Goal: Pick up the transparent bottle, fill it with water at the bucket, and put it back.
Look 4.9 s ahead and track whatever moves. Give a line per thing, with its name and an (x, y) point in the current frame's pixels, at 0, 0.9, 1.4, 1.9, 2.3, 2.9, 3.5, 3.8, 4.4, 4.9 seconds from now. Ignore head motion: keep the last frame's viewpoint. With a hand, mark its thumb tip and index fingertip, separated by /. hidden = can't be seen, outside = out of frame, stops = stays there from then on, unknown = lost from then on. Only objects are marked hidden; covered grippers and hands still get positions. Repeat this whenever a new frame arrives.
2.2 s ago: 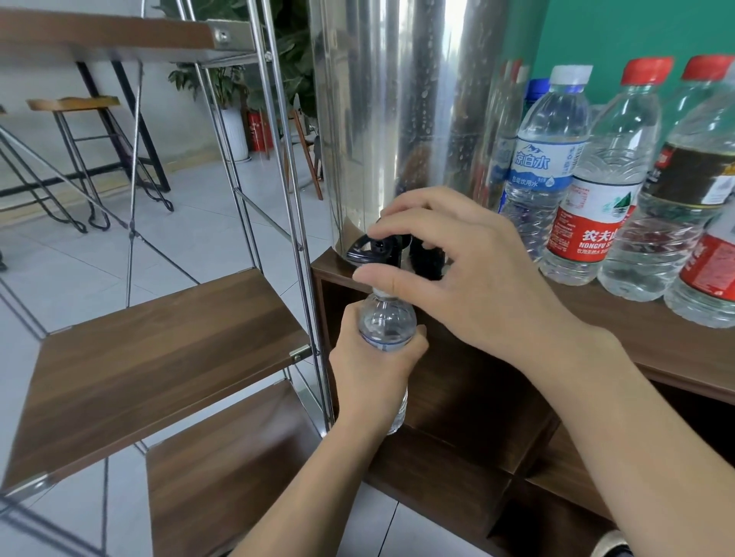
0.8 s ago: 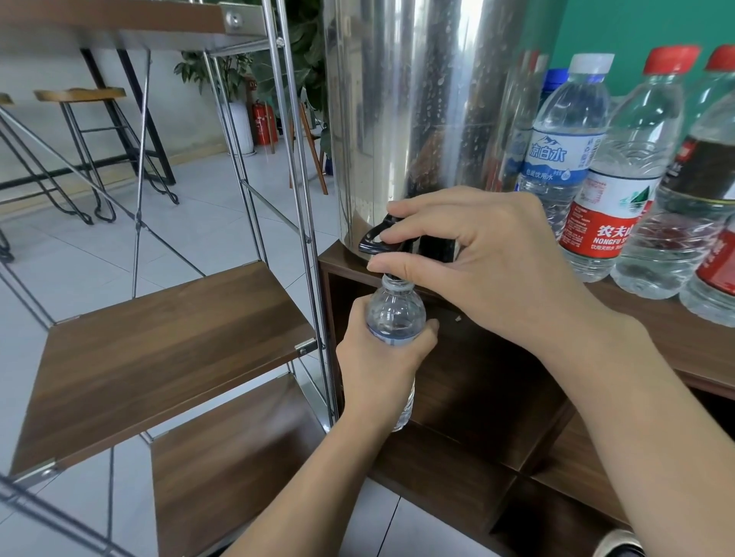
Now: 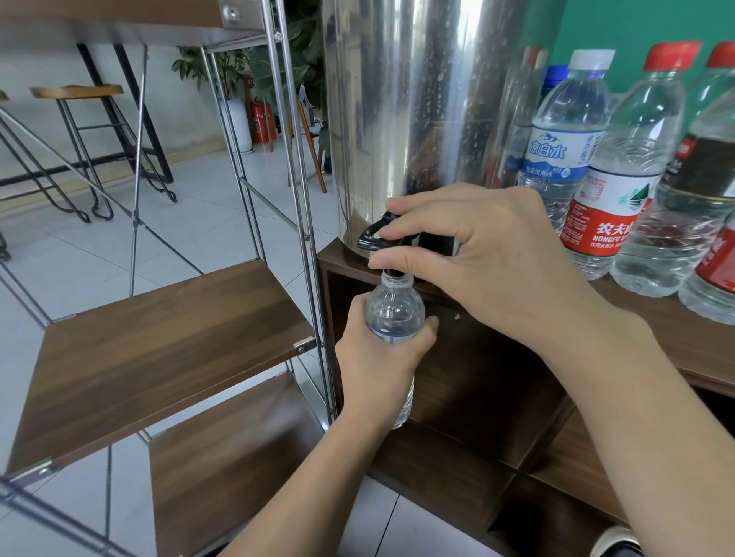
clear bottle with blue label: (395, 335) (394, 335) (394, 334) (393, 334) (392, 331) (396, 348) (427, 387) (462, 419) (518, 463) (537, 471)
white bottle cap: hidden hidden hidden hidden (479, 290) (469, 286) (445, 314) (487, 346) (553, 388) (584, 402)
black tap lever: (376, 234) (377, 229) (381, 220) (382, 204) (397, 186) stops
left hand: (435, 317)/(398, 298) (436, 319)/(398, 298) (434, 319)/(397, 298) (434, 321)/(396, 300) (433, 321)/(394, 299) (435, 334)/(396, 311) (465, 372)/(420, 339) (497, 403)/(454, 357) (548, 448)/(504, 394) (567, 459)/(523, 399)
right hand: (377, 249)/(379, 228) (380, 235)/(390, 232) (387, 220)/(402, 221) (388, 194)/(407, 206) (450, 189)/(444, 184) (453, 299)/(455, 275) (432, 336)/(424, 296) (465, 363)/(447, 321) (512, 389)/(504, 364) (551, 393)/(546, 375)

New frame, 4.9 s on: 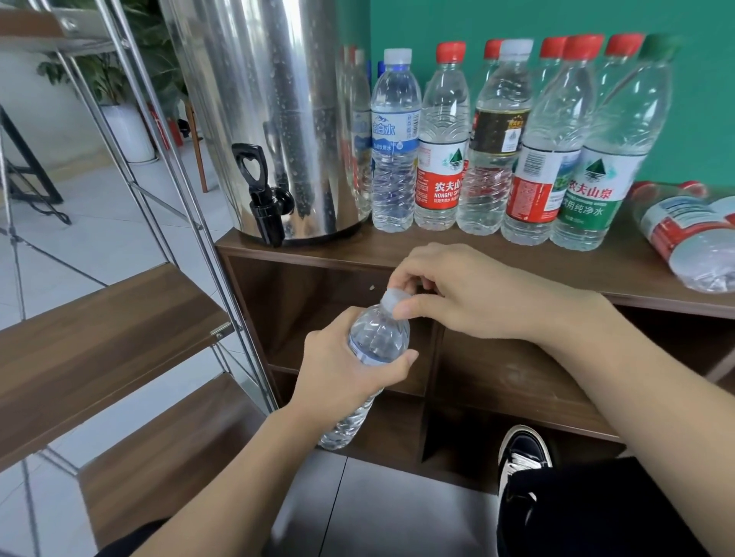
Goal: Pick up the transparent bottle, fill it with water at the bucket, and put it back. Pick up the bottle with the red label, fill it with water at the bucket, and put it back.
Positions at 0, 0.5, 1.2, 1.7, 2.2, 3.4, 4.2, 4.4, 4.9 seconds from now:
clear bottle with blue label: (373, 356) (393, 324) (489, 156) (479, 164) (398, 160) stops
white bottle cap: (395, 301) (413, 264) (505, 55) (499, 57) (400, 58) stops
clear bottle with red label: (683, 235) (683, 235) (683, 235) (683, 235) (683, 235) (678, 227) (577, 272) (504, 276) (349, 309)
red bottle cap: (643, 192) (643, 192) (643, 192) (643, 192) (643, 192) (666, 190) (690, 201) (635, 191) (403, 235)
left hand: (417, 356)/(387, 323) (437, 311)/(396, 286) (542, 113)/(475, 106) (500, 212)/(467, 168) (430, 198)/(385, 162) outside (630, 348)/(605, 275) (535, 350)/(502, 271) (382, 323)/(353, 261)
right hand: (392, 308)/(395, 299) (438, 271)/(443, 269) (520, 275)/(519, 262) (480, 254)/(496, 257) (467, 258)/(478, 251) outside (726, 266)/(707, 253) (620, 210)/(596, 214) (372, 239)/(394, 260)

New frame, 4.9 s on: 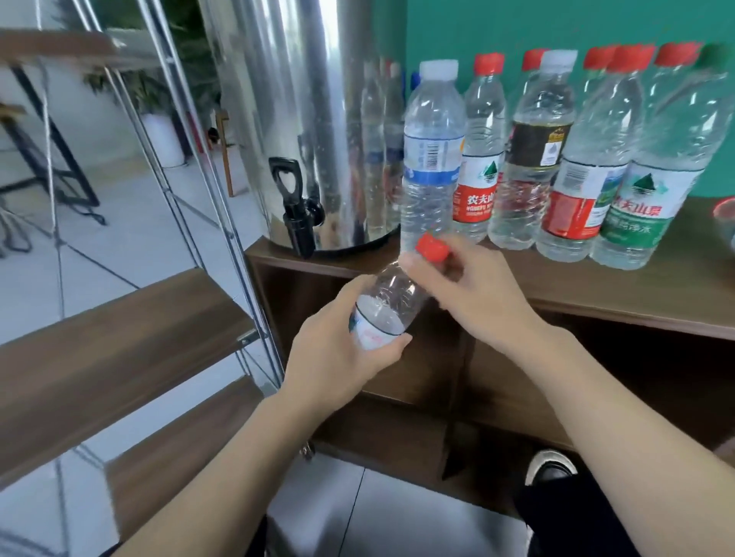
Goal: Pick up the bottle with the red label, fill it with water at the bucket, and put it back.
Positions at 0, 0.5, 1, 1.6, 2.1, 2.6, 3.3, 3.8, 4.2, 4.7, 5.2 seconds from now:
clear bottle with red label: (374, 322) (338, 362) (330, 385) (345, 373) (328, 354) (323, 337) (321, 332) stops
red bottle cap: (433, 249) (411, 269) (388, 288) (452, 264) stops
black tap lever: (287, 179) (287, 179) (287, 179) (287, 179) (287, 179) (284, 177) (271, 222) stops
left hand: (411, 341)/(383, 276) (370, 348)/(368, 318) (367, 370)/(369, 348) (386, 368)/(369, 336) (358, 334)/(312, 317) (351, 314)/(303, 295) (349, 307)/(312, 290) stops
right hand: (405, 255)/(425, 276) (374, 241)/(394, 269) (383, 269)/(390, 293) (439, 275)/(451, 259) (403, 252)/(419, 242) (274, 166)/(292, 179) (323, 230)/(322, 206) (408, 248)/(450, 220) (410, 247)/(438, 227) (404, 246)/(441, 255) (431, 269)/(448, 247)

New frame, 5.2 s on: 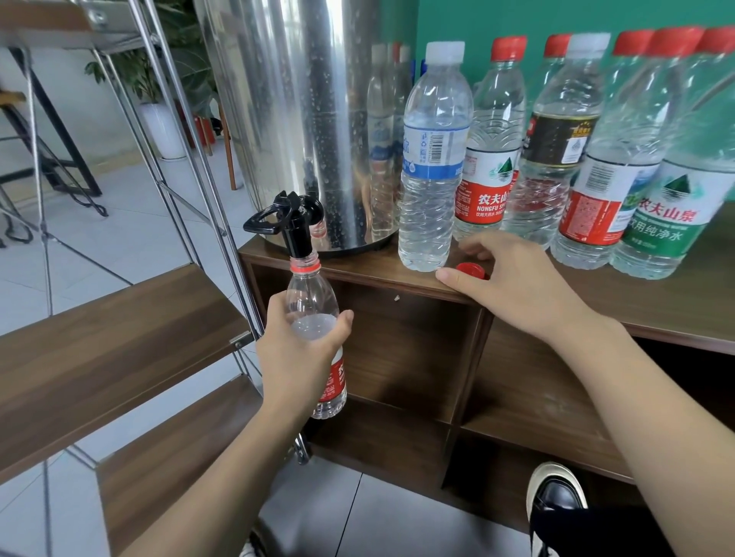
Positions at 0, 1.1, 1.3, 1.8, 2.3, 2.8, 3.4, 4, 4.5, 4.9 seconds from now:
red bottle cap: (470, 271) (453, 269) stops
right hand: (439, 274)/(458, 249) (428, 271)/(457, 270) stops

